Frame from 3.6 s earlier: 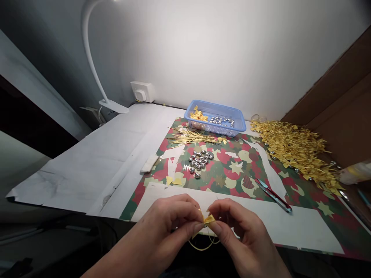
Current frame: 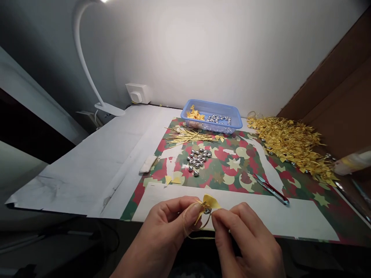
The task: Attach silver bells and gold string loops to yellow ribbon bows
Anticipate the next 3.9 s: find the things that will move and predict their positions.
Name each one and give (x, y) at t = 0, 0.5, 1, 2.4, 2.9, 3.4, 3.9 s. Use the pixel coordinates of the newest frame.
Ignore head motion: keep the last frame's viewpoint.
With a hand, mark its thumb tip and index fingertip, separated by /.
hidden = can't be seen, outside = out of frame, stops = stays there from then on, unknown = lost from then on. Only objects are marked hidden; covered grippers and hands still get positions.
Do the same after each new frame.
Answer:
yellow ribbon bow with silver bell and gold string loop: (207, 206) (209, 205) (210, 207) (212, 210) stops
left hand: (204, 206)/(207, 210) (205, 205)/(209, 211) (206, 206)/(209, 213) (209, 207)/(211, 215) (209, 207)/(209, 215) (212, 211)/(212, 222) (214, 213)/(213, 225)
right hand: (220, 220)/(212, 222) (224, 220)/(214, 221) (223, 218)/(215, 225) (223, 214)/(215, 224) (223, 216)/(217, 228) (223, 216)/(216, 229) (216, 214)/(213, 224)

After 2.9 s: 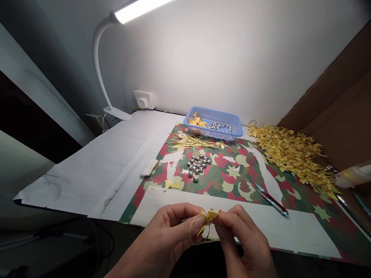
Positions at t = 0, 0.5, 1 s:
left hand: (207, 213)/(207, 221) (210, 216)/(209, 228) (211, 219)/(210, 231)

